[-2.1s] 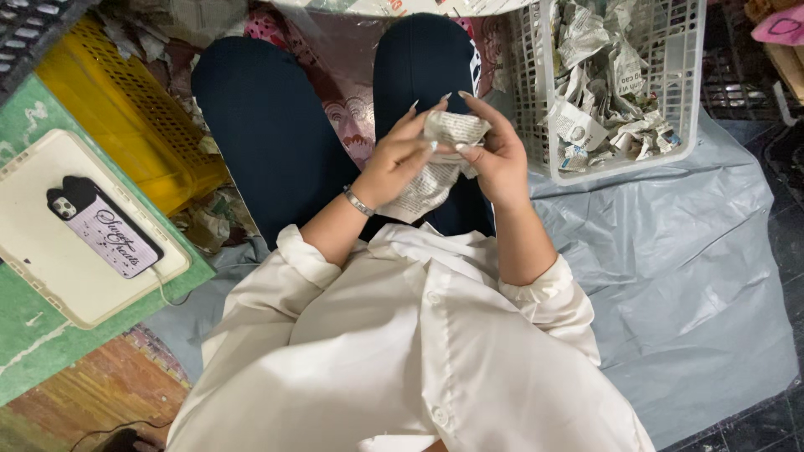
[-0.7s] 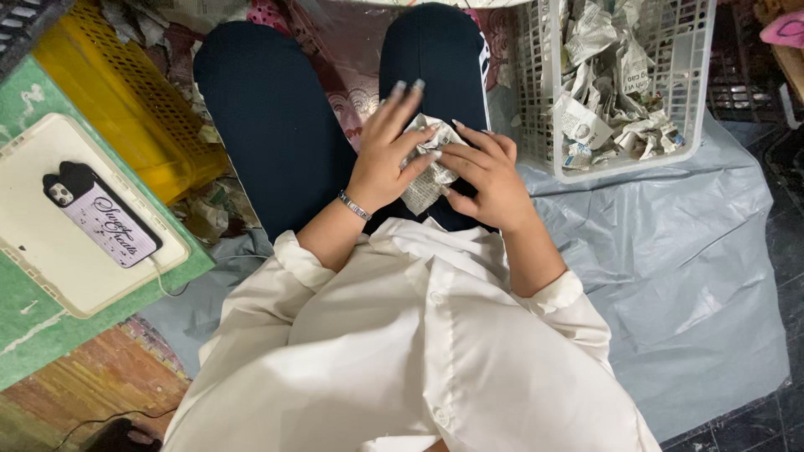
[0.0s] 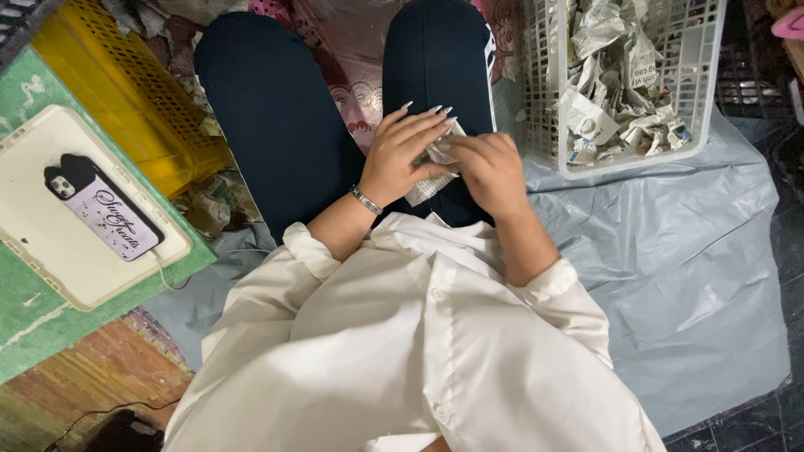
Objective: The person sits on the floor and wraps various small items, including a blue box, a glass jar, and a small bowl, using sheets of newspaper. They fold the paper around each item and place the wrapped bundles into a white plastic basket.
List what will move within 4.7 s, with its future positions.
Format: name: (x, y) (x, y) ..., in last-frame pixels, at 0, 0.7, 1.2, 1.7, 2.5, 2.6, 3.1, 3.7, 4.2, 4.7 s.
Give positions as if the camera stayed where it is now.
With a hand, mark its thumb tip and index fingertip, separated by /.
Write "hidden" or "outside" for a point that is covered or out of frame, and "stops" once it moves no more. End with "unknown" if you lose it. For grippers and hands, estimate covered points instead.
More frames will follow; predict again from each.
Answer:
small newspaper-wrapped bundle: (435, 161) (435, 162) (433, 161) (431, 156) (434, 138) (436, 138) (441, 135) (432, 145) (445, 147) (444, 143)
left hand: (449, 172)/(448, 123) (443, 175)/(447, 130) (441, 177)/(448, 130) (436, 189)/(444, 115) (434, 173)/(445, 164) (437, 160)/(443, 153) (440, 156)/(441, 136) (414, 143)/(432, 133) (443, 137)/(453, 105) (444, 140)/(449, 88)
right hand: (453, 165)/(453, 148) (469, 162)/(462, 142) (459, 181)/(453, 157) (453, 172)/(446, 160) (452, 170)/(448, 156) (452, 171)/(449, 158) (444, 163)/(446, 149) (455, 165)/(444, 152) (445, 177)/(452, 152) (444, 160)/(454, 145)

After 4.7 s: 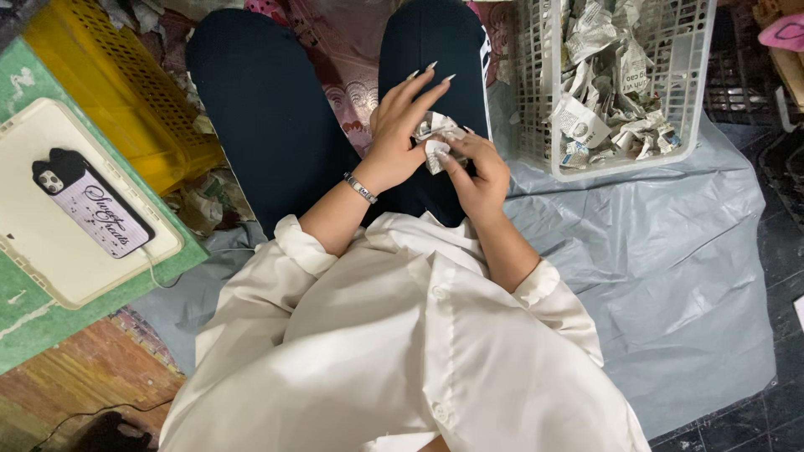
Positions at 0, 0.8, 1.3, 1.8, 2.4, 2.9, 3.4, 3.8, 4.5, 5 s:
left hand: (441, 138)/(447, 85) (432, 164)/(435, 121) (439, 148)/(445, 122) (450, 177)/(452, 124) (441, 168)/(452, 118) (451, 163)/(455, 121) (455, 169)/(455, 121) (447, 156)/(451, 122) (445, 167)/(449, 113) (454, 162)/(445, 120)
right hand: (441, 158)/(451, 143) (440, 161)/(446, 150) (445, 155)/(453, 149) (439, 187)/(459, 175) (409, 177)/(446, 139) (417, 178)/(447, 161) (450, 175)/(457, 152) (457, 177)/(451, 131) (451, 153)/(452, 141) (451, 164)/(450, 143)

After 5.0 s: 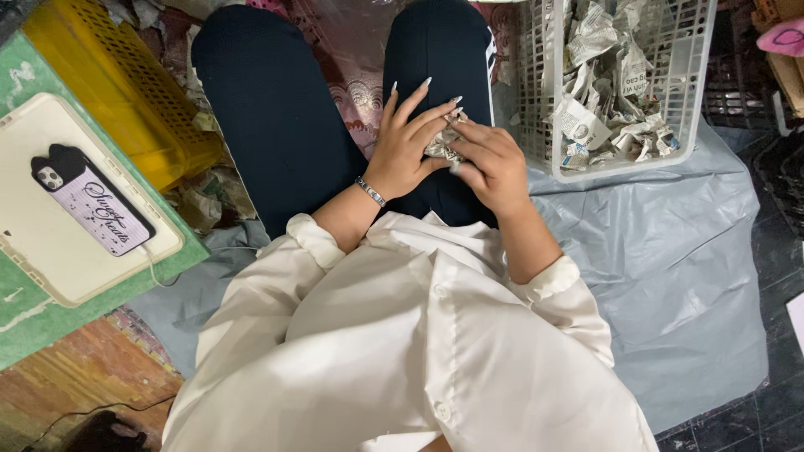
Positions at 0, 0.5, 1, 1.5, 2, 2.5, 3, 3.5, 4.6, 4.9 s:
small newspaper-wrapped bundle: (446, 141) (450, 142) (445, 147) (431, 144) (375, 25) outside outside outside outside outside
left hand: (455, 163)/(446, 121) (441, 141)/(450, 119) (444, 150)/(441, 134) (435, 137)/(433, 120) (409, 40)/outside outside outside outside outside outside
right hand: (453, 165)/(452, 144) (450, 158)/(454, 146) (446, 158)/(451, 144) (449, 151)/(447, 137) (442, 28)/(421, 30) outside outside outside outside outside

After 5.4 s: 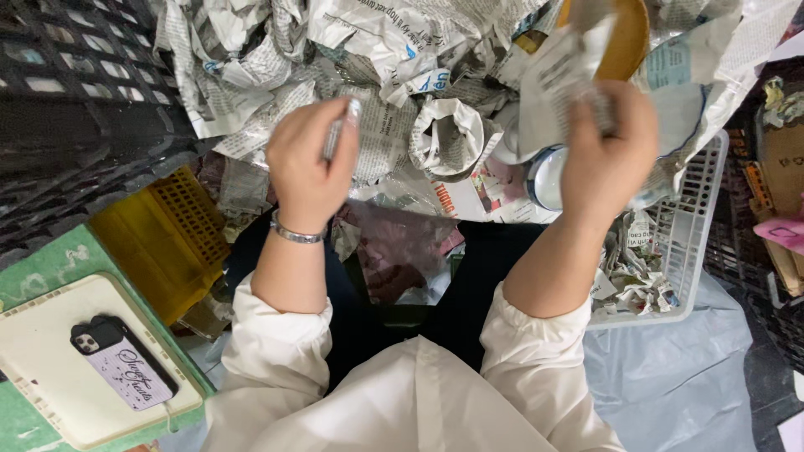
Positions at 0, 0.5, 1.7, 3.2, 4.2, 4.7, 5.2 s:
torn newspaper strip: (565, 78) (470, 134) (303, 70) hidden hidden hidden hidden
newspaper sheet with blue lettering: (402, 35) (402, 35) (402, 35) outside (251, 66) (311, 64) (315, 69)
left hand: (350, 117)/(347, 101) (446, 205)/(440, 151) (312, 99)/(311, 84) outside (231, 74)/(230, 45) (252, 72)/(256, 41) (250, 71)/(258, 44)
right hand: (573, 98)/(596, 89) (450, 216)/(452, 160) (519, 140)/(556, 101) (509, 108)/(546, 78) (512, 97)/(526, 89) (520, 97)/(529, 90) (565, 90)/(571, 75)

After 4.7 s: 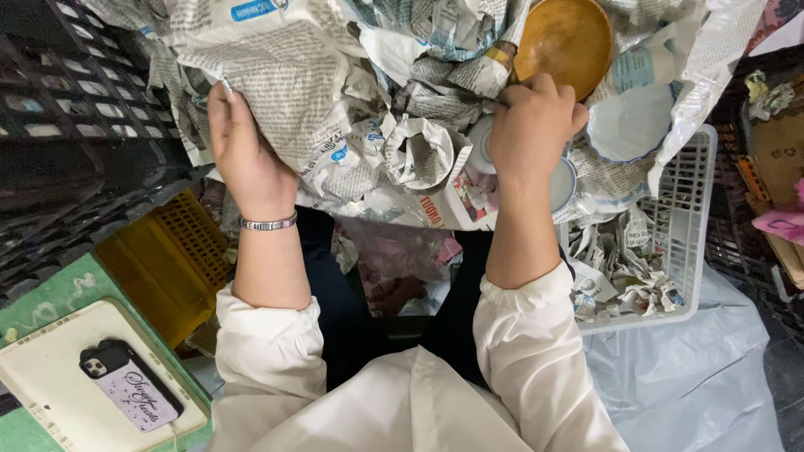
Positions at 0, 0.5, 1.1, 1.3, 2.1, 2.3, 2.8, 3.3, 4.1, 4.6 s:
newspaper sheet with blue lettering: (286, 88) (290, 93) (408, 187) (483, 285) (474, 305) (496, 309) (493, 306) (507, 315) (481, 321) (476, 316)
small pale green patterned bowl: hidden (514, 85) (644, 215) (638, 308) (514, 379) (530, 364) (498, 332) (496, 333) hidden hidden
left hand: (231, 99)/(235, 70) (229, 98)/(237, 72) (430, 285)/(444, 283) (495, 344)/(500, 333) (515, 401)/(531, 362) (506, 403)/(525, 376) (487, 370)/(481, 342) (494, 373)/(504, 339) (478, 373)/(504, 343) (471, 379)/(498, 342)
right hand: (497, 106)/(505, 98) (537, 97)/(540, 82) (673, 252)/(672, 250) (662, 352)/(660, 347) (550, 392)/(540, 381) (560, 388)/(553, 376) (501, 360)/(498, 353) (576, 356)/(628, 317) (496, 398)/(495, 360) (503, 408)/(508, 372)

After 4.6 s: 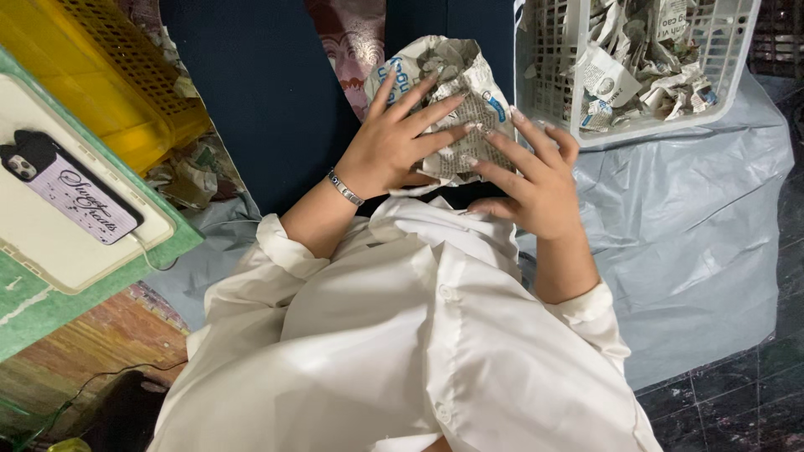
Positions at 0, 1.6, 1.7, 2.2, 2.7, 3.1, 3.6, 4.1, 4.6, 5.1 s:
newspaper sheet with blue lettering: (446, 113) (435, 135) (452, 123) (441, 111) (440, 104) (437, 105) (439, 104) (440, 103) (444, 97) (448, 95)
left hand: (436, 186)/(466, 131) outside (437, 157)/(460, 96) (447, 181)/(461, 136) (449, 196)/(457, 136) (442, 191)/(454, 135) (395, 209)/(425, 200) (421, 184)/(438, 173) (466, 137)/(465, 134) (471, 114)/(481, 101)
right hand: (467, 208)/(475, 163) (460, 211)/(462, 155) (467, 201)/(472, 139) (500, 165)/(482, 150) (472, 144)/(485, 136) (477, 155)/(471, 137) (484, 142)/(473, 129) (486, 145)/(470, 133) (481, 165)/(470, 147) (452, 157)/(473, 131)

